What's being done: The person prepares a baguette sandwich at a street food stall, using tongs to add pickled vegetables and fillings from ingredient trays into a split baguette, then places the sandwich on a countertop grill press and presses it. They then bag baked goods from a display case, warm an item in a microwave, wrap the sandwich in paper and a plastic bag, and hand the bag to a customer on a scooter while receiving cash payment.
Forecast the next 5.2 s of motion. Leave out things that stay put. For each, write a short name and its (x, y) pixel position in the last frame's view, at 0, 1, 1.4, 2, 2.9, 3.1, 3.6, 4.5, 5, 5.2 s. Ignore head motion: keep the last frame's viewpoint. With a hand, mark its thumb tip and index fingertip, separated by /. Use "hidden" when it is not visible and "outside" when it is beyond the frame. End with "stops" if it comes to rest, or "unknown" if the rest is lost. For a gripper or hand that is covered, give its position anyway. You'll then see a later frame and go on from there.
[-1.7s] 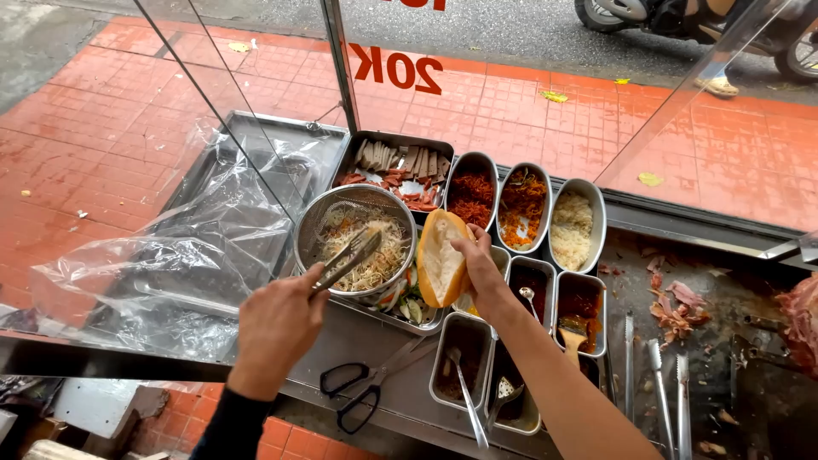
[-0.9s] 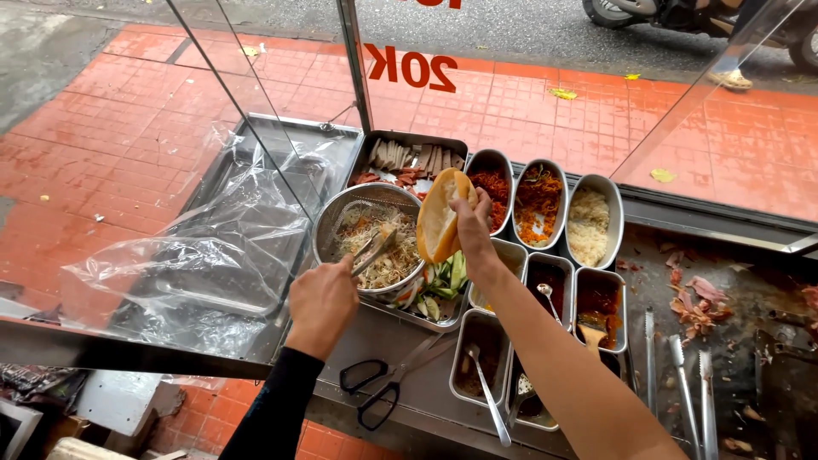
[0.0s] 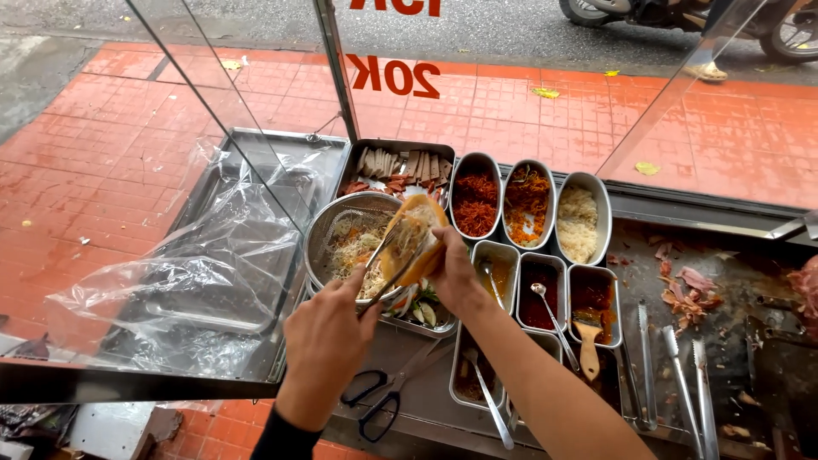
split baguette sandwich: (413, 240) (483, 261) (599, 288) (665, 365) (651, 362) (653, 362) (637, 375) (670, 411) outside outside
slotted metal serving tongs: (387, 262) (364, 256) (374, 268) (374, 268) (374, 268) (374, 268) (374, 268) (374, 268) (374, 268) hidden
small metal sauce ladle: (524, 387) (524, 387) (524, 387) (527, 383) (522, 374) (521, 364) (608, 363) (528, 380) (536, 382) (536, 382)
left hand: (379, 309)/(360, 262) (363, 289)/(342, 261) (463, 315)/(449, 293) (522, 410)/(515, 395) (529, 401)/(517, 387) (520, 408)/(512, 393) (603, 423)/(595, 396) (550, 431)/(533, 404) outside outside
right hand: (433, 230)/(422, 223) (509, 255)/(496, 242) (641, 281)/(607, 267) (712, 356)/(651, 336) (688, 351)/(638, 330) (687, 350)/(640, 328) (662, 379)/(639, 338) (716, 409)/(663, 374) outside outside

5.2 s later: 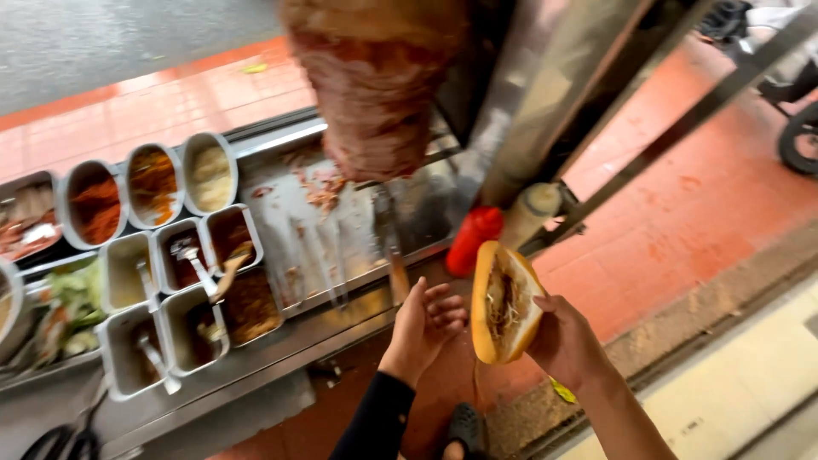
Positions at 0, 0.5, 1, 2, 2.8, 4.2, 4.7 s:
split baguette sandwich: (506, 303) (578, 310) (500, 334) (526, 359) (614, 308) (525, 351) (534, 347)
red squeeze bottle: (474, 239) (500, 278) (496, 273) (465, 261) (480, 232) stops
white squeeze bottle: (529, 215) (529, 215) (529, 215) (529, 215) (529, 215) (547, 279) (544, 268)
left hand: (419, 282)/(445, 285) (471, 253)/(486, 253) (526, 281)/(470, 252) (493, 253)/(442, 234) (451, 246)/(478, 231) (580, 291)/(529, 260) (560, 275)/(523, 243)
right hand: (540, 294)/(512, 287) (608, 305)/(583, 300) (514, 310)/(501, 294) (549, 349)/(523, 315) (648, 305)/(622, 298) (541, 319)/(518, 300) (553, 326)/(528, 301)

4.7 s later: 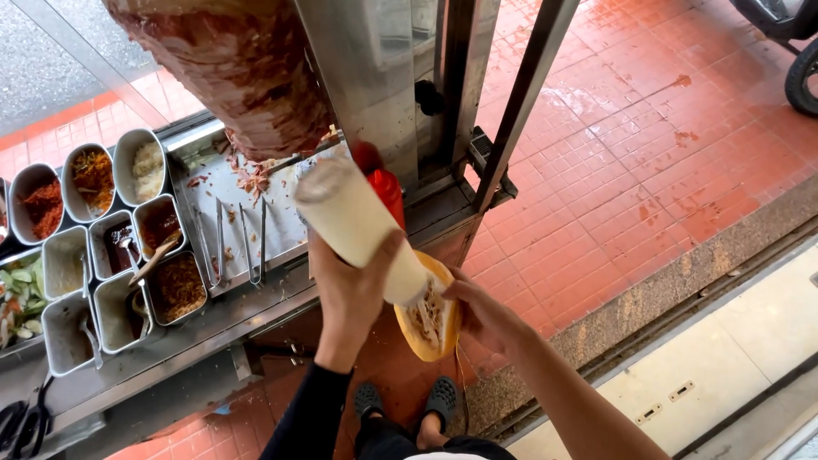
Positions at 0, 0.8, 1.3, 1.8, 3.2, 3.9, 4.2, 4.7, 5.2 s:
split baguette sandwich: (428, 313) (555, 277) (477, 270) (311, 237) (279, 217) (280, 209) (273, 209) (269, 209) (285, 212)
white squeeze bottle: (362, 231) (451, 191) (436, 176) stops
slim metal tongs: (253, 239) (253, 239) (253, 239) (246, 227) (201, 169) (222, 172) (176, 199) (203, 223) (199, 204)
left hand: (404, 238)/(357, 209) (426, 187)/(453, 184) (377, 241)/(381, 247) (249, 253)/(229, 228) (198, 192)/(191, 184) (199, 194)/(211, 174) (164, 225)/(174, 210) (195, 261)/(194, 228) (196, 233)/(190, 216)
right hand: (439, 292)/(432, 269) (588, 272)/(567, 270) (501, 262)/(489, 247) (328, 216)/(318, 222) (291, 205)/(289, 199) (292, 196)/(288, 195) (281, 201)/(280, 192) (286, 201)/(272, 199) (300, 202)/(292, 201)

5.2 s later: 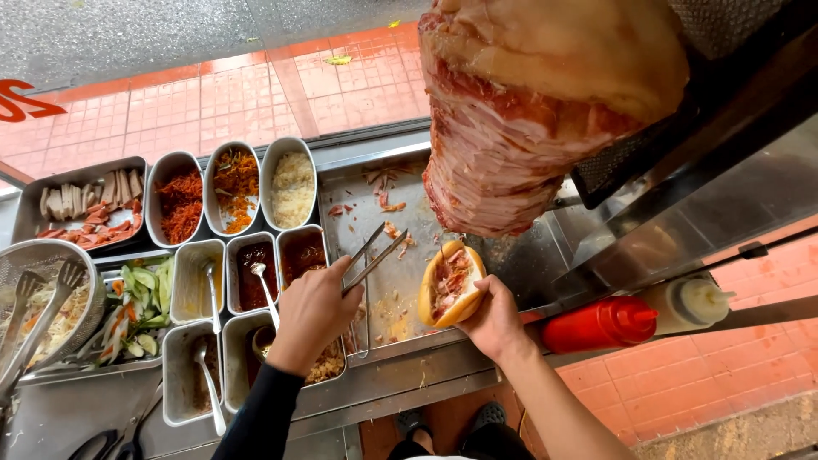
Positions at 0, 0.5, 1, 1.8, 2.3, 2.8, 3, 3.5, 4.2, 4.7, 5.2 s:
split baguette sandwich: (451, 284) (448, 285) (437, 287) (616, 454) outside outside outside outside outside outside hidden
slim metal tongs: (371, 258) (387, 255) (409, 307) outside outside outside outside outside outside outside outside
left hand: (358, 290)/(352, 264) (359, 277)/(373, 255) (370, 341)/(386, 306) outside/(515, 426) outside outside outside outside outside outside outside
right hand: (478, 281)/(457, 270) (476, 282)/(454, 271) (460, 290)/(446, 269) outside/(609, 409) outside outside outside outside outside outside outside

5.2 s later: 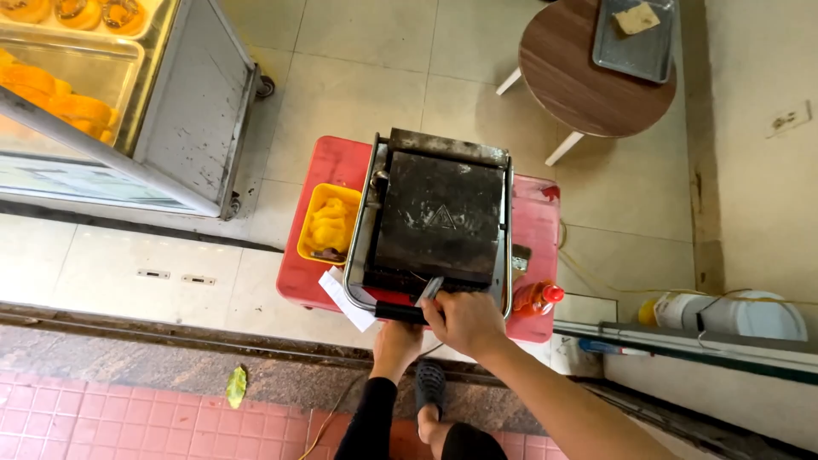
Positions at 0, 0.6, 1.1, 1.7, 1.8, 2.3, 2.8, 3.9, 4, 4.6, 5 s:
slim metal tongs: (429, 291) (366, 345) outside outside outside hidden hidden hidden hidden hidden hidden
left hand: (417, 320)/(411, 322) (349, 363)/(348, 373) outside outside outside outside outside outside outside outside outside
right hand: (422, 302)/(444, 322) (418, 299)/(442, 323) (252, 447)/(244, 423) outside outside outside (11, 367)/outside outside outside outside outside

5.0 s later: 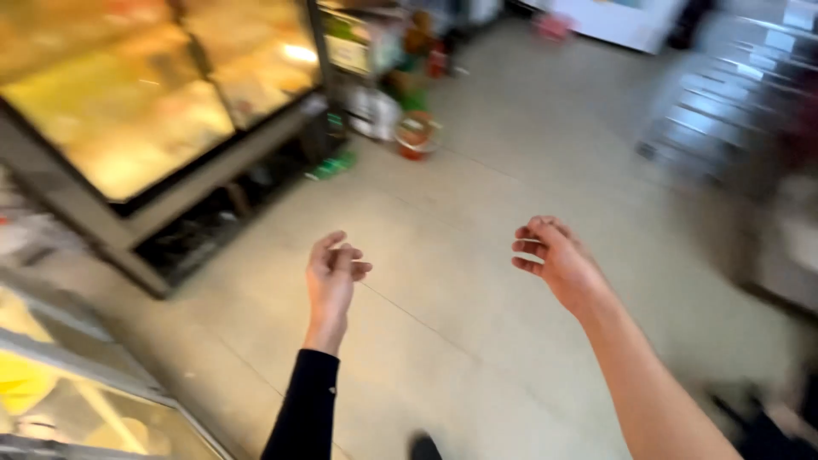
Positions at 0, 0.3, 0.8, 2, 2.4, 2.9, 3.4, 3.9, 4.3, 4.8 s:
left hand: (344, 248)/(344, 236) (197, 125)/(222, 146) outside unknown
right hand: (536, 227)/(530, 231) (388, 108)/(382, 123) outside outside outside outside outside outside outside outside

